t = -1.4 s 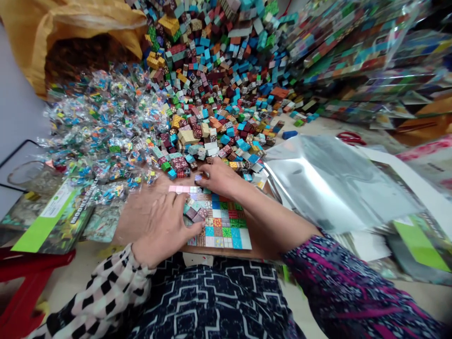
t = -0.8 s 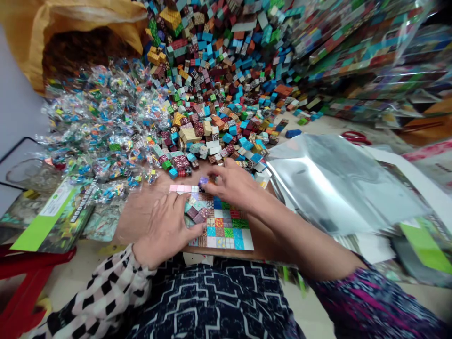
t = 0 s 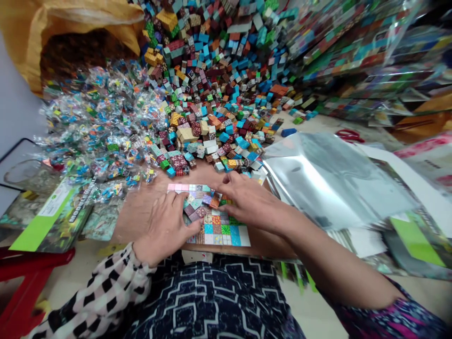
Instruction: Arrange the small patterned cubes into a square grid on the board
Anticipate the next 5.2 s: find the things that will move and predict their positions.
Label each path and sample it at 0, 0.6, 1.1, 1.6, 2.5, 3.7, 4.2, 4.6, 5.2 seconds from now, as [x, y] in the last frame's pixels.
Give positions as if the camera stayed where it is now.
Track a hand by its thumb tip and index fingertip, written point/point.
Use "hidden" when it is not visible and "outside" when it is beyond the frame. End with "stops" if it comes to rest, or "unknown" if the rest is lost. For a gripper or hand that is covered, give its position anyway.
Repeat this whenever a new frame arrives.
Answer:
purple and orange cube piece: [210, 200] [203, 198] stops
left hand: [197, 217]/[188, 196] [196, 217]/[191, 197] [198, 217]/[193, 197] [199, 217]/[194, 196] [203, 202]/[195, 194] [196, 221]/[189, 198] stops
right hand: [220, 204]/[211, 192] [213, 200]/[209, 199] [212, 200]/[206, 198] [210, 200]/[205, 198] [217, 199]/[213, 199] [206, 206]/[195, 192] [203, 204]/[196, 197] [236, 165]/[229, 162] [222, 207]/[214, 205]

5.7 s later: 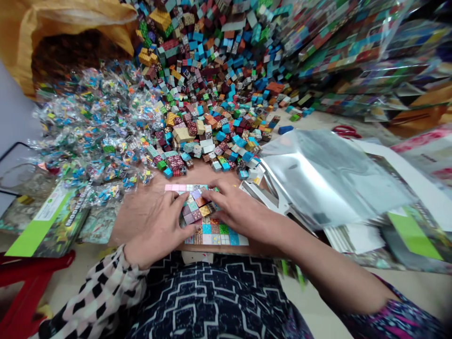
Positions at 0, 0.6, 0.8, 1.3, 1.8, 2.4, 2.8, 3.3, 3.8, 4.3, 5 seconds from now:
blue cube: hidden hidden hidden [224, 184] [220, 192] [212, 196] stops
cyan and white cube pair: hidden hidden hidden hidden hidden hidden [253, 161] [221, 205] [220, 207] [224, 186] [219, 193]
right hand: [214, 211]/[201, 199] [229, 176]/[225, 157] [240, 166]/[237, 157] [219, 186]/[222, 183] [226, 200]/[215, 188] [241, 173]/[237, 161] [246, 165]/[245, 159] [226, 207]/[218, 203] [227, 209]/[220, 207] [222, 190]/[221, 188] [224, 198]/[205, 182]

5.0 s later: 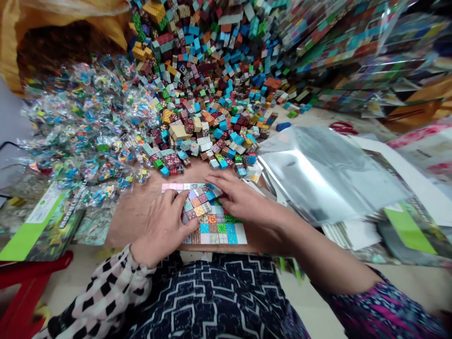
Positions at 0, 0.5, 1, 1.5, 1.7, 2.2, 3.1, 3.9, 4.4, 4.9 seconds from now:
cream and blue cube pair: hidden hidden hidden hidden hidden hidden [240, 153] [225, 190] stops
right hand: [223, 197]/[203, 181] [217, 200]/[203, 185] [239, 169]/[237, 165] [228, 201]/[217, 194] [220, 214]/[208, 209] [216, 209]/[201, 193] [241, 151]/[240, 149] [225, 189]/[223, 186] [241, 163]/[235, 152] [251, 151]/[248, 143]

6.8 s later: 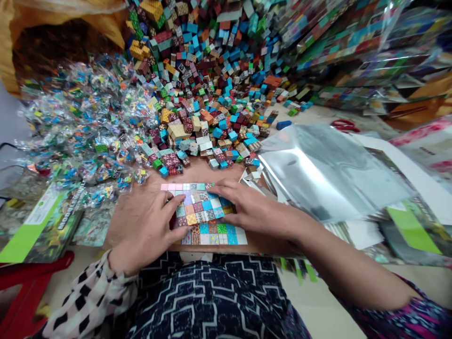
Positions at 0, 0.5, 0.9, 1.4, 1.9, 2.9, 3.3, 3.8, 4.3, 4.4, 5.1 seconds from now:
block of joined patterned cubes: [201, 209] [183, 231] [175, 230] [176, 231] [180, 232] [180, 231] [187, 232] [197, 231] stops
purple and orange cube piece: [189, 204] [170, 222] [169, 222] [173, 220] [177, 222] [168, 223] hidden hidden hidden hidden hidden
yellow patterned cube piece: [191, 218] [169, 239] [168, 238] [173, 235] [177, 238] stops
blue cube: [207, 205] [188, 228] [186, 229] [190, 226] [194, 230] hidden hidden hidden hidden hidden hidden
cyan and white cube pair: [215, 202] [197, 227] [194, 227] [197, 226] [201, 229] hidden hidden hidden hidden hidden hidden
grey patterned cube piece: [216, 214] [197, 238] [194, 239] [199, 238] [203, 241] hidden hidden hidden hidden hidden hidden
ochre and teal cube piece: [227, 207] [209, 234] [205, 235] [209, 235] [213, 239] hidden hidden hidden hidden hidden hidden
left hand: [187, 222]/[186, 198] [163, 242]/[171, 211] [143, 243]/[161, 209] [150, 240]/[160, 208] [150, 246]/[157, 212] [159, 243]/[165, 216] [183, 242]/[187, 218] [185, 246]/[190, 213] [216, 166]/[221, 158] [222, 160]/[223, 155] [228, 156]/[227, 154]
right hand: [223, 215]/[203, 194] [204, 243]/[191, 216] [202, 242]/[191, 215] [206, 238]/[196, 211] [208, 243]/[199, 213] [206, 245]/[198, 217] [193, 246]/[188, 217] [214, 213]/[206, 190] [256, 147]/[238, 132] [254, 146]/[238, 134] [255, 162]/[248, 139]

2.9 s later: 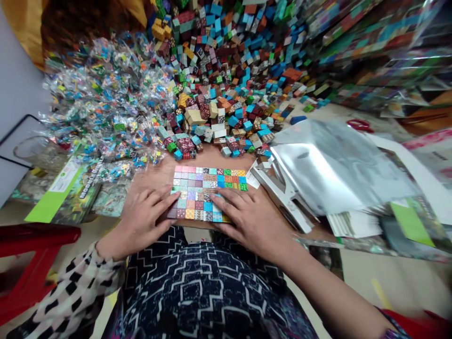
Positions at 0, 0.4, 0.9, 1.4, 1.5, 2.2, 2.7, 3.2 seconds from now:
block of joined patterned cubes: [196, 206] [202, 207] [213, 206] stops
cyan and brown cube cluster: hidden hidden hidden hidden hidden [270, 137] [243, 208] [238, 210]
blue and maroon cube strip: hidden hidden hidden hidden hidden [248, 141] [227, 154] [222, 171]
left hand: [173, 217]/[180, 193] [195, 217]/[200, 197] [198, 220]/[205, 192] [231, 152]/[235, 145] [237, 146]/[237, 142] [243, 143]/[241, 142] [224, 159]/[226, 156] [218, 171]/[216, 170]
right hand: [217, 222]/[210, 197] [205, 221]/[201, 197] [227, 193]/[221, 172] [269, 138]/[253, 122] [268, 136]/[253, 124] [270, 150]/[265, 127] [249, 218]/[239, 197] [239, 226]/[232, 189]

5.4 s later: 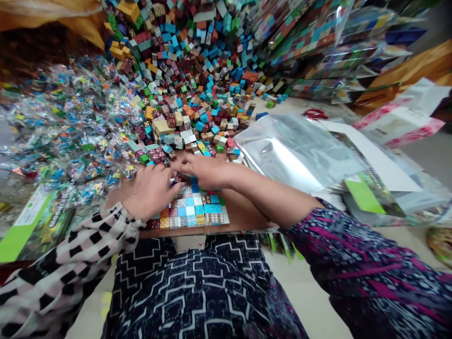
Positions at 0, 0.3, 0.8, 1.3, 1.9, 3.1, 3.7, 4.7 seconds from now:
block of joined patterned cubes: [182, 214] [182, 214] [182, 214] [205, 212] [204, 211] [186, 213] stops
blue and maroon cube strip: [185, 177] [187, 177] [226, 186] [225, 208] [228, 209] hidden hidden hidden
left hand: [182, 183]/[172, 178] [178, 180]/[173, 179] [180, 187]/[175, 182] [206, 229]/[204, 196] [202, 224]/[198, 191] [178, 236]/[172, 197] [175, 225]/[174, 202] [189, 227]/[183, 199]
right hand: [199, 178]/[176, 174] [199, 177]/[177, 175] [233, 194]/[222, 182] [230, 222]/[217, 198] [221, 230]/[218, 183] [205, 238]/[200, 193] [203, 230]/[196, 201] [192, 230]/[188, 199]

